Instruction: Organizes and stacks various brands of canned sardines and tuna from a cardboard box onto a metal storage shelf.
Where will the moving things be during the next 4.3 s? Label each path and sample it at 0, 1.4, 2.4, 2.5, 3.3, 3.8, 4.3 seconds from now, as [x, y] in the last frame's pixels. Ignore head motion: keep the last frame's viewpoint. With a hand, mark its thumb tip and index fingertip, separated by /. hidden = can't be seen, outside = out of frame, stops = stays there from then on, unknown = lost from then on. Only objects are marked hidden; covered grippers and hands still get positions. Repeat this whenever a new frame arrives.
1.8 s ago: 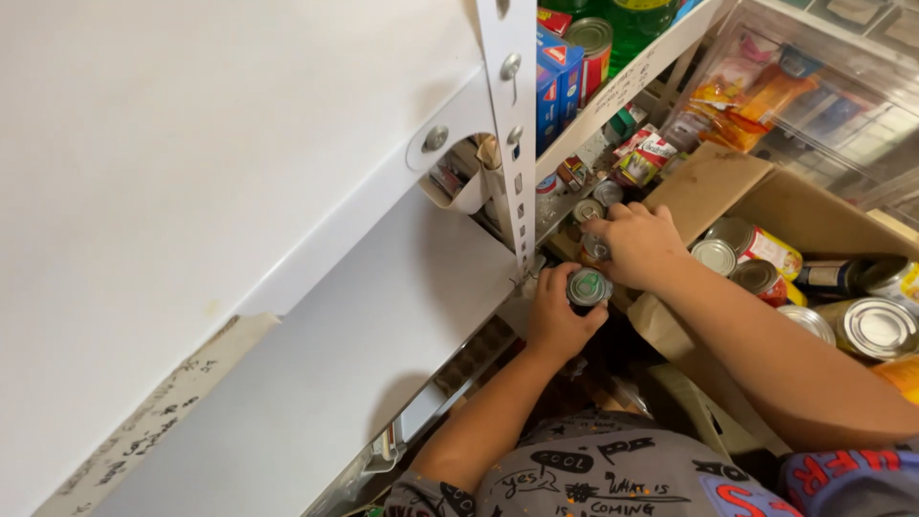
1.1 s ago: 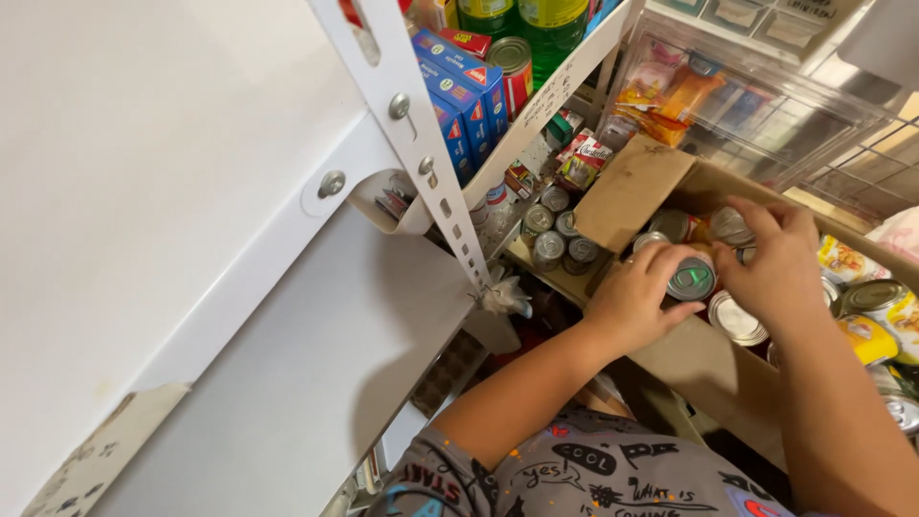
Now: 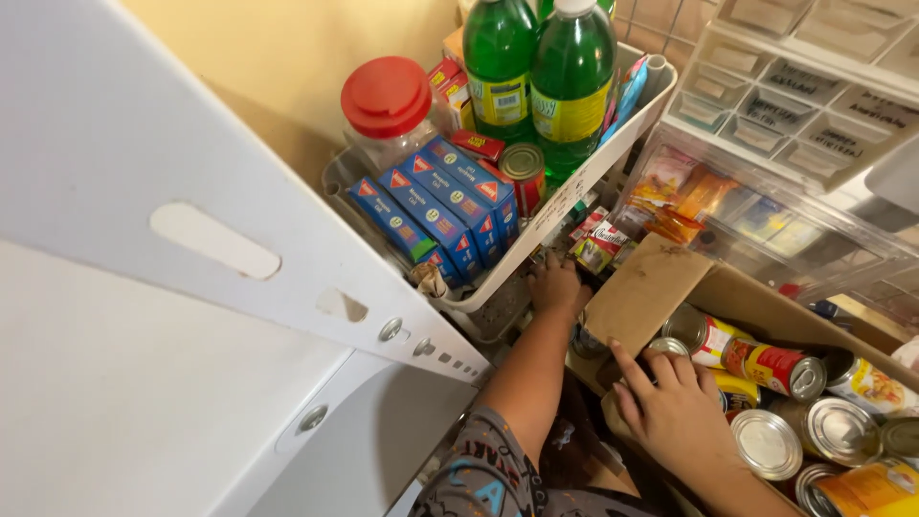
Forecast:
green Young's Town sardine can: hidden [625, 324] outside outside outside outside hidden
left hand: [573, 258]/[550, 245] [585, 308]/[588, 272] outside/[369, 503] outside outside outside unknown
right hand: [618, 390]/[612, 337] [659, 375]/[654, 350] outside outside outside outside unknown

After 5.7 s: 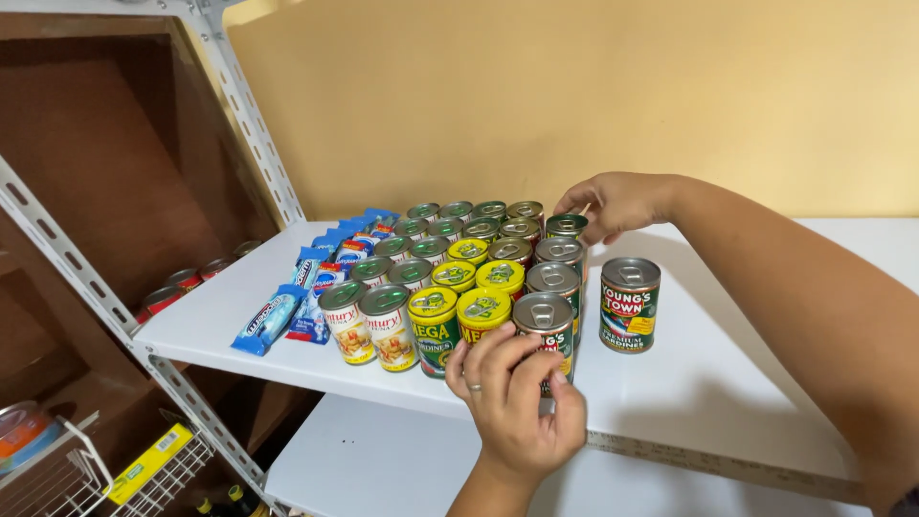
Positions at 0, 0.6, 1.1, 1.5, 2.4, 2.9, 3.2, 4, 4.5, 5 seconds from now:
green Young's Town sardine can: [629, 304] [629, 304] [613, 265] [587, 256] [565, 238] stops
left hand: [559, 375]/[553, 358] [563, 374]/[563, 364] [558, 370]/[558, 358] [551, 371]/[552, 361] [549, 378]/[549, 367] [558, 384]/[557, 372] [554, 376]/[540, 357] [556, 371]/[543, 353] [580, 383]/[566, 366] outside
right hand: [584, 245]/[555, 221] [588, 206]/[588, 181] [621, 280]/[608, 234] [592, 278]/[596, 259] [597, 247]/[588, 230] [590, 198]/[555, 223] [606, 197]/[594, 218] [577, 216]/[591, 201] [655, 331]/[636, 290] outside

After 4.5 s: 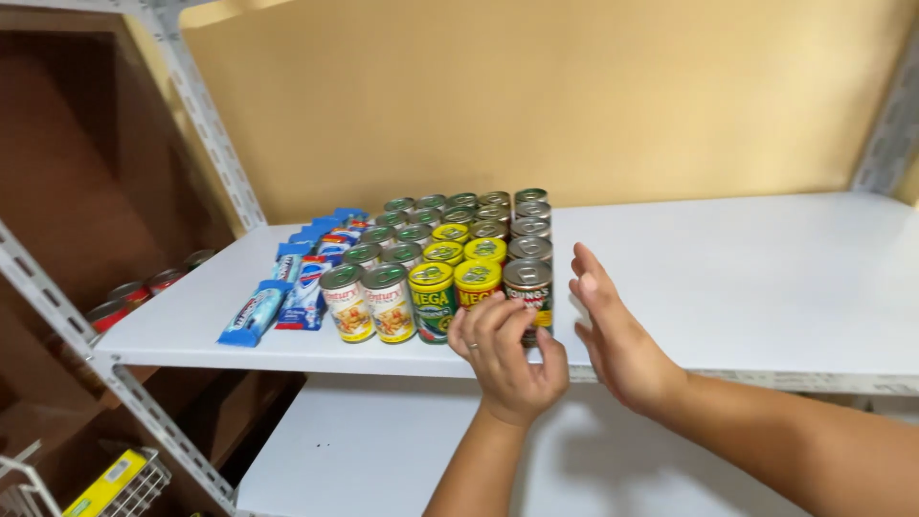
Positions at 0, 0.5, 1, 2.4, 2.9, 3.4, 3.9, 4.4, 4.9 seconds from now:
left hand: [540, 329]/[527, 311] [708, 454]/[700, 437] outside outside outside outside outside outside outside
right hand: [599, 276]/[585, 253] [846, 432]/[791, 337] outside outside outside outside outside unknown

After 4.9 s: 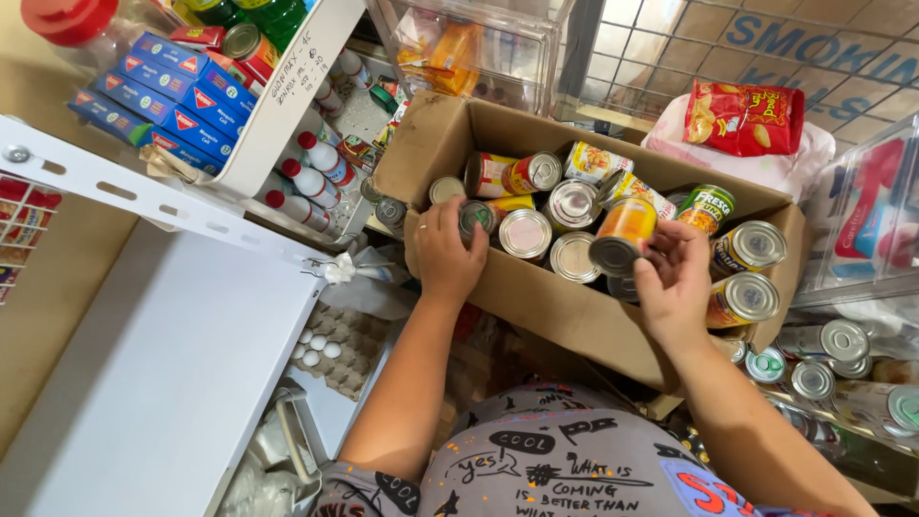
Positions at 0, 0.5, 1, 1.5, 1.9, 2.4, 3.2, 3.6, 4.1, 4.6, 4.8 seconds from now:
yellow corned beef can: [623, 237] [591, 249] [591, 249] [591, 249] [591, 249] hidden hidden hidden hidden hidden hidden
green Young's Town sardine can: [625, 286] [633, 269] [644, 256] [428, 308] [284, 387] outside outside hidden hidden hidden hidden
left hand: [478, 224]/[459, 195] [468, 230]/[454, 205] [491, 244]/[483, 219] [430, 322]/[423, 275] [301, 385]/[343, 352] outside/[243, 460] outside outside unknown
right hand: [644, 261]/[666, 227] [611, 289]/[648, 232] [685, 260]/[680, 213] [490, 258]/[466, 229] [327, 304]/[298, 299] [192, 516]/[148, 466] outside outside outside outside outside

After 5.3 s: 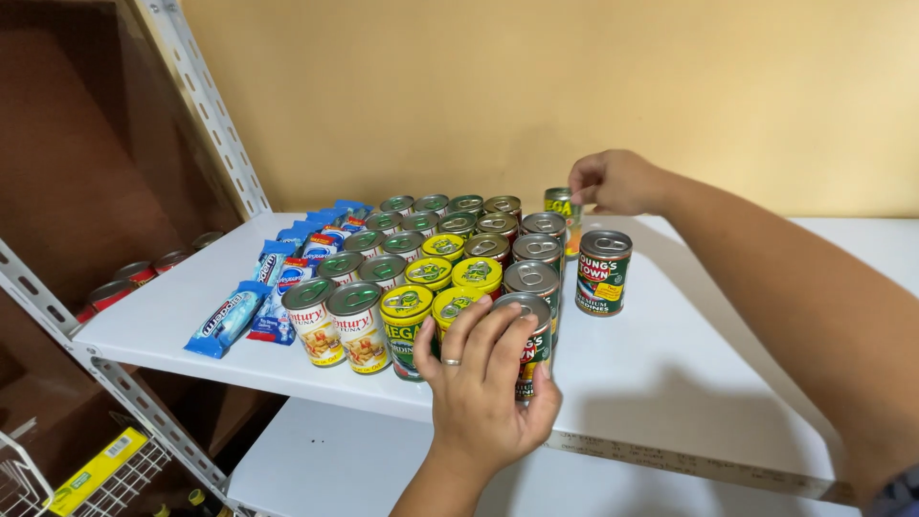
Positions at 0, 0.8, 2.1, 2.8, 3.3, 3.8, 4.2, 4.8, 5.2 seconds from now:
green and yellow Mega fried sardines can: [563, 215] [602, 317] [588, 370] [588, 370] [588, 370] [596, 331] [597, 325] stops
green Young's Town sardine can: [603, 273] [603, 273] [557, 218] [531, 209] stops
left hand: [545, 366]/[528, 319] [554, 356]/[532, 301] [589, 402]/[571, 330] [520, 375]/[505, 324] [515, 359]/[508, 341] [536, 387]/[538, 367] [536, 387]/[538, 371] stops
right hand: [574, 205]/[575, 203] [655, 283]/[633, 277] [580, 234]/[566, 204] [609, 211]/[616, 166] [635, 292]/[649, 227] [597, 338]/[602, 290] [593, 336]/[603, 300] [602, 345]/[599, 297] [598, 343]/[598, 295]

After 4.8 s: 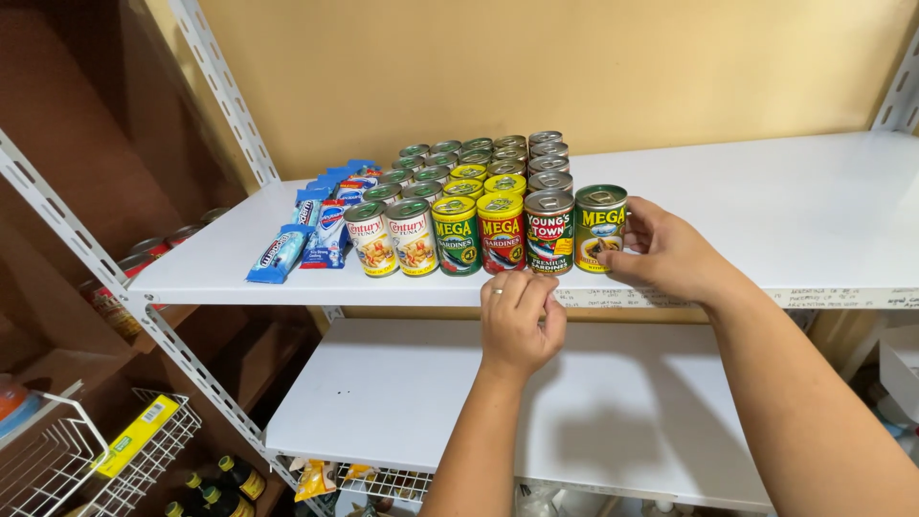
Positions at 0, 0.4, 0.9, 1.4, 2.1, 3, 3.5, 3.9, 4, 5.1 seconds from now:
green and yellow Mega fried sardines can: [599, 228] [598, 231] [597, 233] [580, 232] hidden hidden hidden hidden hidden hidden
left hand: [552, 297]/[554, 283] [551, 298]/[553, 284] [551, 300]/[552, 284] [636, 353]/[645, 342] outside outside outside outside outside outside
right hand: [602, 260]/[597, 224] [599, 259]/[596, 223] [600, 252]/[616, 194] [747, 288]/[772, 250] outside outside unknown

